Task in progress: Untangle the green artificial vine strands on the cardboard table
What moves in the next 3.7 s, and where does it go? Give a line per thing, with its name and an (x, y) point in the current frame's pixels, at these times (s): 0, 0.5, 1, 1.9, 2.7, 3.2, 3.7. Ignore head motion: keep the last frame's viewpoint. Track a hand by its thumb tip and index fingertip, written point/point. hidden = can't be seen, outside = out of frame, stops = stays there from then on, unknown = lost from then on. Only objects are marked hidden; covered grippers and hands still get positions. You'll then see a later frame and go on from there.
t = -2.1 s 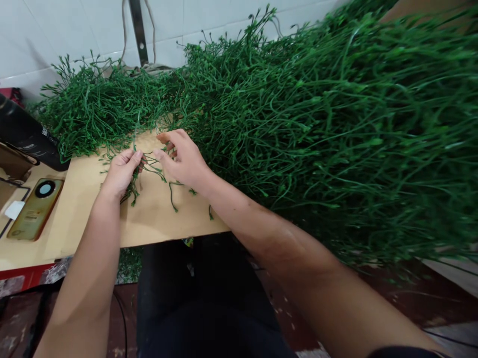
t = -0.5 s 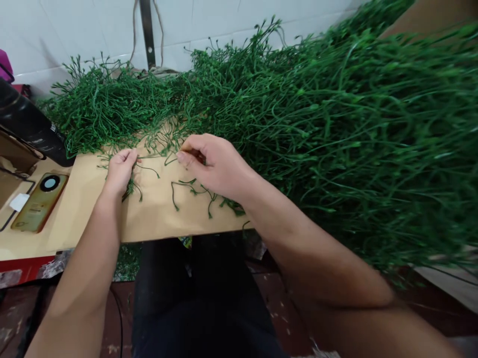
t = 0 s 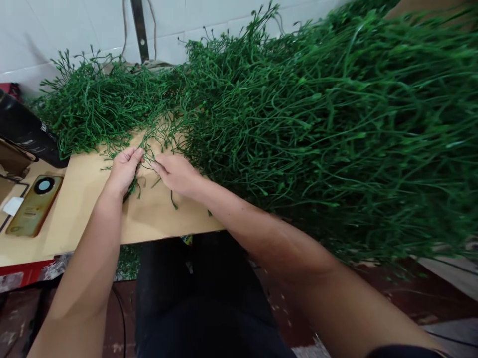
small tangle of green vine strands: (140, 169) (139, 171) (138, 172) (139, 170) (123, 176) (125, 184) (127, 176)
right hand: (150, 164)/(154, 174) (133, 201)/(142, 204) (147, 164)/(150, 172) (146, 167)/(150, 176) unknown

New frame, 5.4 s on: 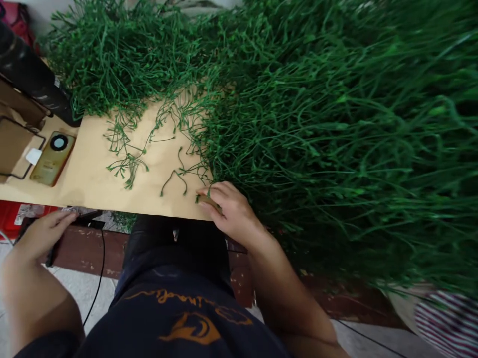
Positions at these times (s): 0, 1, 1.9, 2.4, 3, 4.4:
small tangle of green vine strands: (127, 164) (159, 163) (131, 112) (117, 136) stops
left hand: (76, 217)/(76, 218) (150, 170)/(146, 166) (130, 125)/(147, 108) (153, 108)/(170, 127) (216, 112)/(216, 140) (129, 138)/(131, 134)
right hand: (202, 203)/(197, 199) (161, 196)/(165, 177) (150, 188)/(152, 175) (160, 186)/(159, 175) (167, 178)/(166, 179) (158, 194)/(156, 182)

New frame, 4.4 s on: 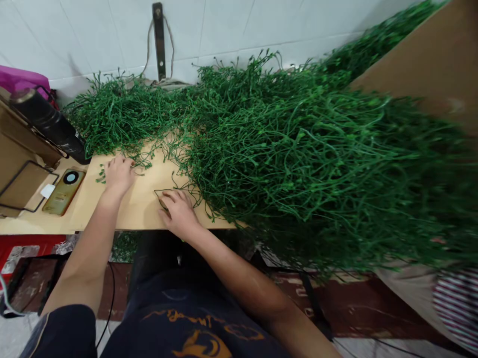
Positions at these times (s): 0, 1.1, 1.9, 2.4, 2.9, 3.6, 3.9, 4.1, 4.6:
small tangle of green vine strands: (123, 165) (126, 162) (120, 167) (157, 187) (159, 198) (145, 187) (145, 188) (155, 188) (170, 196)
left hand: (133, 169)/(135, 165) (116, 160)/(118, 161) (118, 169)/(115, 169) (143, 190)/(144, 188) (164, 200)/(162, 193) (146, 190)/(150, 191) (151, 185)/(148, 184) (164, 188)/(161, 185) (177, 197)/(175, 190)
right hand: (160, 210)/(157, 201) (180, 215)/(174, 208) (177, 208)/(176, 195) (169, 191)/(172, 201) (168, 200)/(174, 211) (164, 249)/(172, 260) (214, 224)/(216, 230) (253, 207)/(246, 197) (174, 203)/(178, 207)

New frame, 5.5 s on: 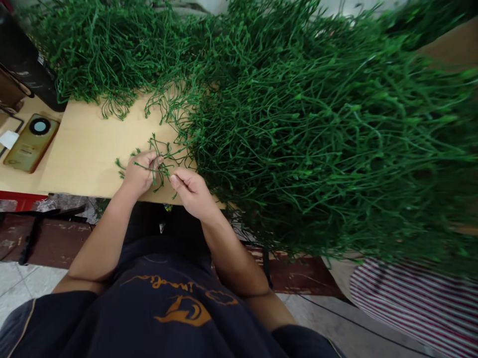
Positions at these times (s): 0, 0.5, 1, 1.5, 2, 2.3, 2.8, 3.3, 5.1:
small tangle of green vine strands: (155, 164) (148, 153) (176, 160) (171, 162) (172, 156) (167, 153) (132, 142) (155, 137) hidden
single green vine strand: (166, 171) (219, 222) hidden hidden hidden hidden hidden hidden hidden
single green vine strand: hidden hidden hidden hidden hidden (180, 170) (160, 222) hidden hidden
left hand: (166, 159)/(154, 170) (148, 147)/(147, 156) (172, 161)/(171, 159) (178, 166)/(168, 163) (168, 148)/(161, 161) (161, 144)/(155, 156) (119, 118)/(119, 138) (159, 137)/(153, 151) unknown
right hand: (170, 175)/(181, 189) (245, 217)/(256, 233) (179, 176)/(188, 154) (188, 158)/(191, 171) (193, 157)/(195, 174) (194, 158)/(195, 173) (171, 203)/(181, 212) (248, 183)/(231, 167) unknown

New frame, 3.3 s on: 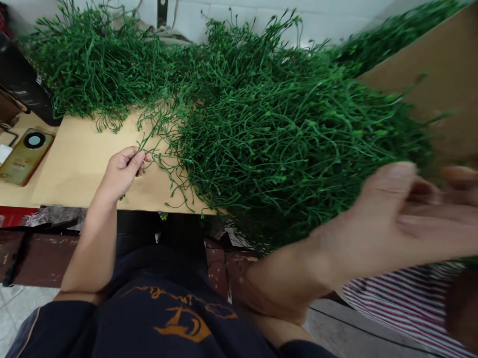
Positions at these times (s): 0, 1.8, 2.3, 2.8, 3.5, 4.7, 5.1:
small tangle of green vine strands: (148, 149) hidden (127, 192) (132, 188) (143, 176) (123, 166) (141, 168)

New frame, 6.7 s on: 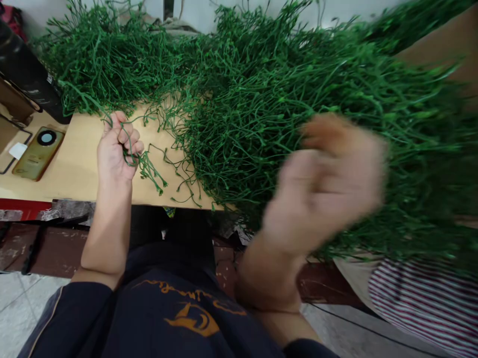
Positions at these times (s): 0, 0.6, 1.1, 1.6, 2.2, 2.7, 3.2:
small tangle of green vine strands: (136, 157) (147, 160) (106, 148) (134, 152) (143, 156) (138, 152) (142, 151)
left hand: (116, 113)/(122, 121) (133, 123)/(134, 128) (82, 115)/(87, 122) (115, 117)/(113, 120) (122, 122)/(122, 127) (121, 130)/(122, 134) (125, 123)/(128, 128)
right hand: (246, 160)/(233, 138) (166, 177)/(171, 192) (204, 202)/(197, 216) (190, 183)/(188, 157) (160, 181)/(162, 188) (155, 178)/(158, 185) (154, 185)/(161, 197)

